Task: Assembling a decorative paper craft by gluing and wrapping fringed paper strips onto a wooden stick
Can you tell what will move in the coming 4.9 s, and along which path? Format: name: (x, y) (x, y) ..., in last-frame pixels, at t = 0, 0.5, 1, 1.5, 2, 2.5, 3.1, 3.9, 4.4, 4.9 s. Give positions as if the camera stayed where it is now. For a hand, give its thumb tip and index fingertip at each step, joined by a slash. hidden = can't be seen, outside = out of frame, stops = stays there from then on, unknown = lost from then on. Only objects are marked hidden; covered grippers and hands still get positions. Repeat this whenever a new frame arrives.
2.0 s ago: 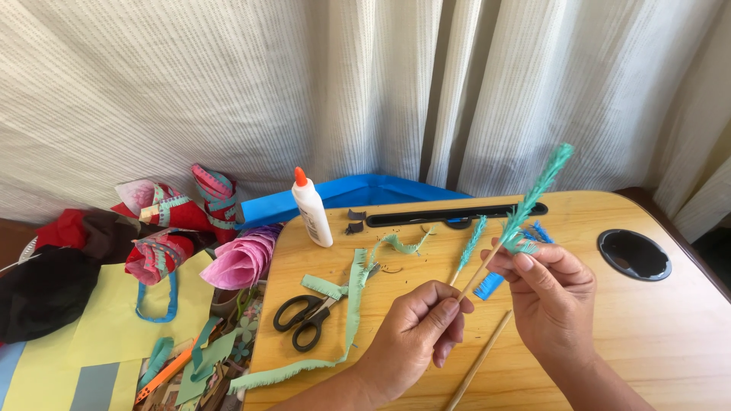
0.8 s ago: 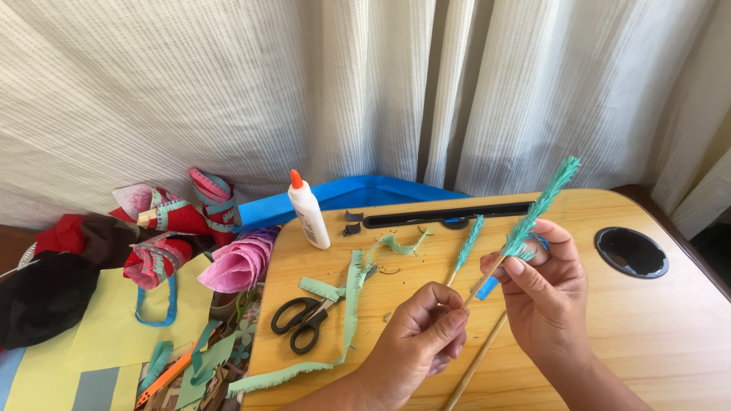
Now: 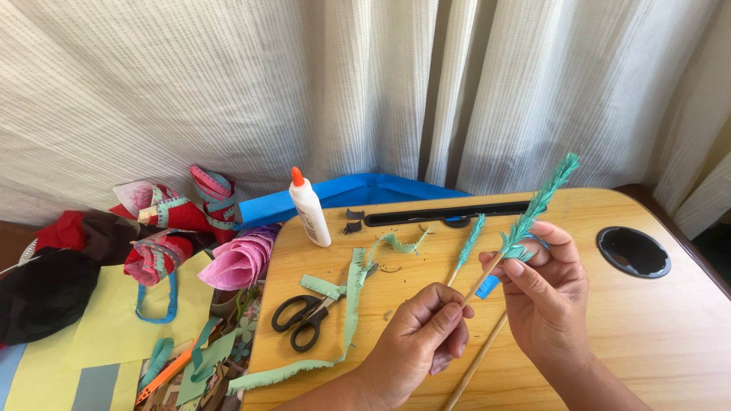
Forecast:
wooden stick wrapped in teal fringed paper: (515, 236) (518, 242) (520, 243) (519, 242) (520, 245) (521, 247) (519, 246) (496, 241) (484, 241) (480, 239)
left hand: (459, 307)/(467, 319) (462, 308)/(468, 321) (462, 309)/(475, 327) (461, 309)/(474, 326) (462, 311)/(473, 328) (463, 311)/(471, 324) (465, 315)/(469, 323) (477, 335)/(482, 337) (471, 323)/(475, 325) (469, 319)/(468, 319)
right hand: (512, 265)/(533, 231) (515, 274)/(529, 250) (516, 263)/(521, 256) (530, 268)/(531, 244) (521, 263)/(534, 239) (516, 265)/(530, 236) (512, 266)/(526, 231) (506, 269)/(523, 209) (496, 281)/(521, 211) (485, 295)/(528, 214)

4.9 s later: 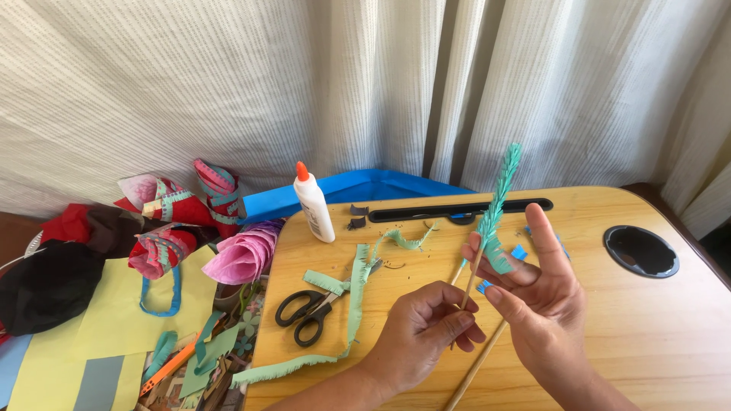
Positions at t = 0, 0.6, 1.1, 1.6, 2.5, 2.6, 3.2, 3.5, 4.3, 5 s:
wooden stick wrapped in teal fringed paper: (485, 234) (483, 238) (484, 237) (483, 245) (491, 248) (492, 248) (488, 253) (491, 253) (497, 251) (495, 240)
left hand: (474, 314)/(473, 314) (476, 318)/(467, 317) (478, 328)/(481, 324) (476, 324)/(473, 330) (475, 324)/(465, 328) (475, 323)/(464, 326) (481, 324)/(455, 331) (485, 326)/(453, 332) (489, 332)/(453, 330) (478, 324)/(480, 332)
right hand: (490, 290)/(535, 209) (480, 292)/(542, 212) (482, 281)/(546, 204) (471, 299)/(544, 212) (480, 299)/(547, 214) (485, 296)/(549, 214) (479, 303)/(540, 216) (477, 305)/(542, 216) (478, 295)/(543, 217) (488, 279)/(534, 203)

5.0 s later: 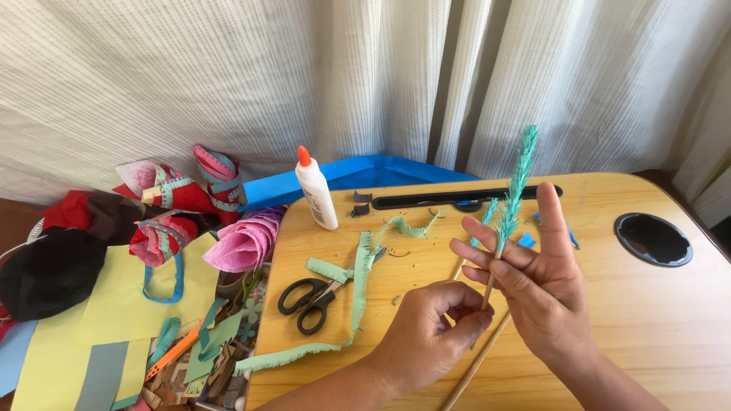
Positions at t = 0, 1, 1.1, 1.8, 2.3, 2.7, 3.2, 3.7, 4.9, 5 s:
wooden stick wrapped in teal fringed paper: (506, 228) (514, 228) (513, 227) (551, 200) (544, 193) (520, 200) (512, 198) (513, 197) (550, 192) (547, 190)
wooden stick wrapped in teal fringed paper: (474, 243) (474, 243) (474, 243) (470, 253) (474, 192) (496, 206) (496, 205) (498, 203) (502, 239) (502, 241)
left hand: (486, 315)/(488, 322) (480, 307)/(462, 311) (481, 310)/(460, 313) (462, 287)/(446, 272) (467, 222)/(463, 223) (486, 231)/(484, 228) (482, 231)/(483, 226) (483, 231)/(485, 226) (491, 230)/(490, 244) (511, 240)/(516, 250)
right hand: (498, 268)/(547, 189) (503, 263)/(506, 247) (497, 264)/(501, 252) (542, 212)/(536, 205) (534, 206)/(527, 206) (513, 213)/(509, 209) (498, 224)/(497, 208) (498, 224)/(498, 209) (541, 211)/(544, 189) (536, 214)/(537, 192)

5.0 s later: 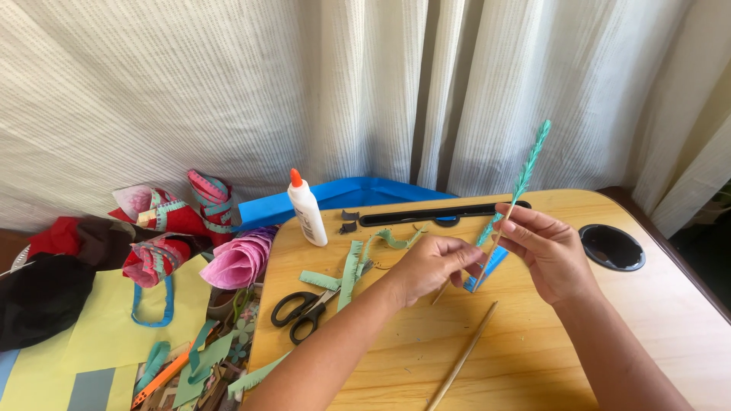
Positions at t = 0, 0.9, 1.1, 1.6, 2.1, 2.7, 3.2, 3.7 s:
wooden stick wrapped in teal fringed paper: (513, 204) (522, 208) (523, 208) (514, 208) (457, 223) (464, 245) (461, 253) (461, 253)
left hand: (483, 249)/(488, 259) (495, 277)/(495, 274) (496, 278)/(494, 275) (490, 275)/(488, 272) (437, 269)/(435, 270) (451, 290)/(443, 284) (387, 203)/(385, 215) (426, 293)/(411, 303)
right hand: (504, 225)/(505, 207) (521, 214)/(520, 211) (522, 213)/(521, 211) (515, 212)/(509, 213) (485, 262)/(487, 266) (544, 205)/(547, 214) (540, 206)/(541, 210) (546, 204)/(551, 251)

